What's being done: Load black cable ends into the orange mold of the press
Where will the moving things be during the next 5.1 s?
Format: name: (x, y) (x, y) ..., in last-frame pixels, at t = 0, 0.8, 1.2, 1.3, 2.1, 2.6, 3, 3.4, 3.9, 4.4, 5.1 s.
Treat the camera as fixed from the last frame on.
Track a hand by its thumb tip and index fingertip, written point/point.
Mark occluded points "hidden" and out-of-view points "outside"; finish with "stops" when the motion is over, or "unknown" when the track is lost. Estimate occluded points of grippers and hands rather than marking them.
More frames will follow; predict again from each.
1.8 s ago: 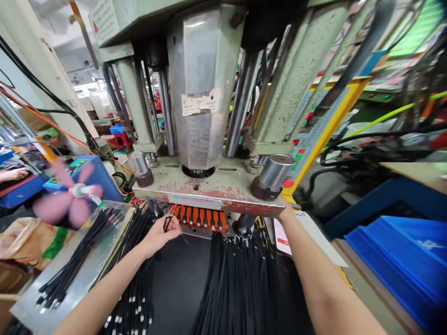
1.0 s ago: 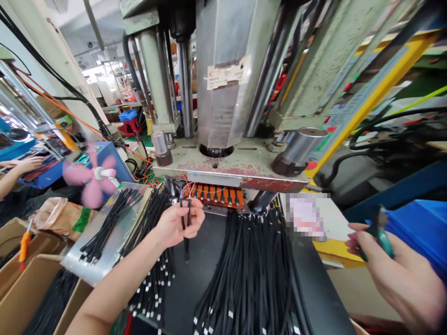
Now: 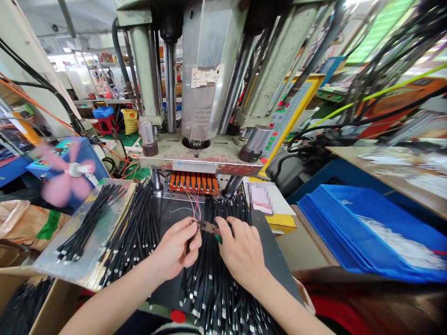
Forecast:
green-handled cutting pliers: (212, 230) (205, 225) (205, 224) (205, 225) (205, 237) (203, 234) (202, 235) (227, 233) (204, 235) (221, 237) (210, 242)
black cable with exposed colored wires: (191, 235) (191, 224) (183, 226) (182, 226) (178, 237) (181, 232) (179, 232) (174, 231) (181, 236) (179, 240) (184, 247)
left hand: (200, 222)/(198, 229) (195, 224)/(195, 234) (195, 220)/(194, 229) (196, 221)/(195, 230) (191, 224)/(192, 228) (192, 227)/(191, 242) (191, 228)/(188, 245) (188, 228)/(187, 237) (197, 233)/(193, 232) (193, 237)/(191, 243) (196, 231)/(200, 230)
right hand: (223, 231)/(216, 220) (220, 226)/(215, 223) (218, 226)/(212, 215) (218, 227)/(212, 216) (217, 237)/(210, 224) (217, 235)/(211, 228) (217, 239)/(212, 237) (216, 237)/(210, 230) (221, 237)/(213, 225) (216, 243)/(211, 249) (219, 242)/(213, 227)

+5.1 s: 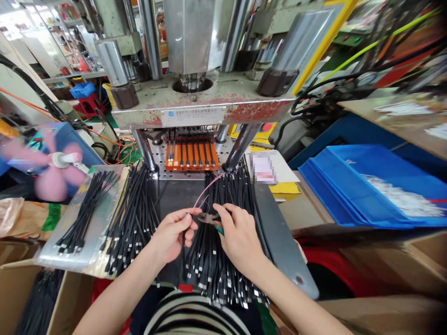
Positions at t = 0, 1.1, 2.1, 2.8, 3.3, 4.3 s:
black cable with exposed colored wires: (184, 233) (190, 232) (187, 223) (187, 229) (186, 226) (193, 226)
left hand: (195, 215)/(200, 212) (199, 217)/(199, 211) (198, 219)/(202, 221) (196, 218)/(202, 227) (203, 222)/(202, 227) (198, 224)/(199, 235)
right hand: (221, 220)/(213, 206) (221, 216)/(217, 205) (223, 221)/(219, 216) (227, 226)/(218, 212) (230, 222)/(220, 210) (221, 234)/(215, 233)

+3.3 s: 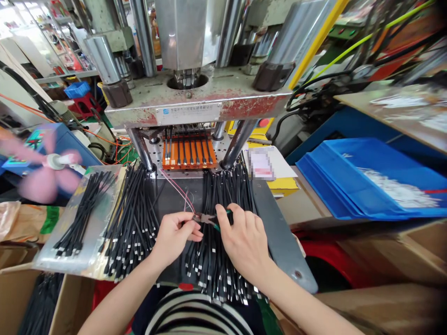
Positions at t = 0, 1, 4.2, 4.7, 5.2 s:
green-handled cutting pliers: (210, 221) (211, 229) (190, 190) stops
black cable with exposed colored wires: (184, 225) (191, 225) (167, 223) stops
bunch of molded black cables: (189, 151) (189, 151) (186, 153) (206, 173) (61, 177)
left hand: (201, 221)/(201, 226) (196, 223)/(198, 234) (194, 135)/(194, 140) (201, 191)/(197, 186) (74, 192)/(77, 194)
right hand: (228, 220)/(218, 208) (220, 232)/(214, 231) (193, 126)/(185, 128) (253, 162)/(244, 174) (204, 221)/(202, 214)

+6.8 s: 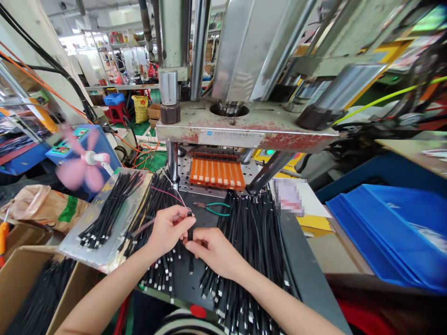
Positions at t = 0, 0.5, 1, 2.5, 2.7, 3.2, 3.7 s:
black cable with exposed colored wires: (190, 231) (196, 235) (218, 228) (240, 254) (242, 257) (229, 249) (198, 201)
flat black cable: (148, 225) (190, 247) (211, 231) (241, 253) (242, 255) (231, 247) (195, 205)
left hand: (196, 219)/(191, 220) (204, 224)/(200, 222) (213, 243)/(212, 258) (223, 277)/(224, 302) (221, 279)/(222, 303) (213, 266)/(212, 284) (201, 204)/(203, 205)
right hand: (188, 242)/(198, 255) (190, 245)/(202, 260) (245, 203)/(237, 201) (240, 239)/(254, 264) (254, 225)/(251, 240) (237, 237)/(246, 267) (202, 190)/(196, 191)

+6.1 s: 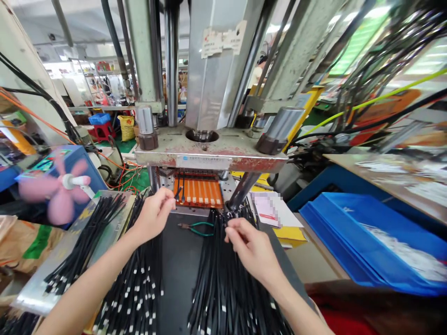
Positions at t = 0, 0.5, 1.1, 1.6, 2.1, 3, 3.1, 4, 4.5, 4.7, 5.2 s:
flat black cable: (175, 196) hidden (195, 188) (196, 187) stops
flat black cable: (227, 226) (204, 211) (197, 186) (200, 188) (201, 184) stops
flat black cable: hidden hidden hidden hidden hidden (217, 204) (225, 201) (220, 174) (211, 187) (210, 186) (205, 189)
flat black cable: hidden hidden hidden hidden hidden (231, 204) (237, 199) (229, 173) (217, 186) stops
left hand: (171, 199)/(171, 205) (197, 192)/(197, 205) (190, 199)/(193, 195) (195, 188)/(197, 182) (187, 176)/(187, 175) (201, 207)/(204, 214) (208, 208)/(209, 216) (220, 180)/(219, 175) (205, 216)/(210, 199) (209, 190)/(208, 183) (203, 187)/(204, 179)
right hand: (229, 229)/(227, 231) (198, 224)/(197, 223) (190, 181)/(191, 184) (199, 180)/(197, 180) (209, 191)/(208, 190) (212, 221)/(209, 226) (212, 217)/(210, 224) (206, 188)/(206, 193) (205, 187)/(202, 185) (211, 180)/(208, 177) (219, 193)/(220, 194)

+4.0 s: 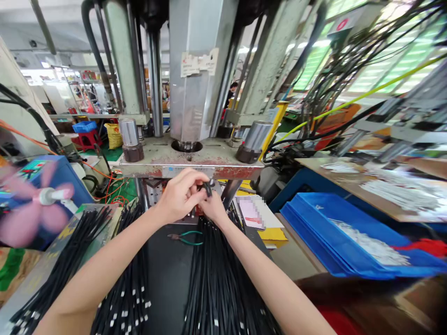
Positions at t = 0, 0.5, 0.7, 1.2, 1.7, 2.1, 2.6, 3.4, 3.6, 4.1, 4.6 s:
flat black cable: (203, 188) (197, 198) (197, 196) (192, 201) (195, 195) stops
flat black cable: (208, 190) (202, 197) stops
flat black cable: hidden hidden hidden hidden (127, 216) (188, 213) (198, 210) (209, 196) (201, 200) (205, 199) (206, 203)
flat black cable: hidden hidden hidden hidden (231, 234) (207, 223) (212, 213) (213, 192) (206, 183) (209, 197) (210, 196)
left hand: (205, 191)/(204, 186) (194, 226)/(198, 208) (196, 199)/(196, 191) (191, 196)/(192, 188) (130, 215)/(129, 218) (191, 216)/(188, 229) (201, 209)/(199, 228) (210, 194)/(211, 187) (202, 217)/(210, 210) (207, 199)/(208, 192) (210, 181)/(205, 175)
right hand: (194, 197)/(194, 203) (193, 196)/(190, 194) (199, 189)/(196, 186) (206, 201)/(208, 202) (228, 232)/(229, 237) (206, 225)/(197, 228) (211, 217)/(200, 211) (206, 192)/(204, 194) (202, 191)/(201, 194) (208, 196)/(204, 188) (205, 193)/(207, 192)

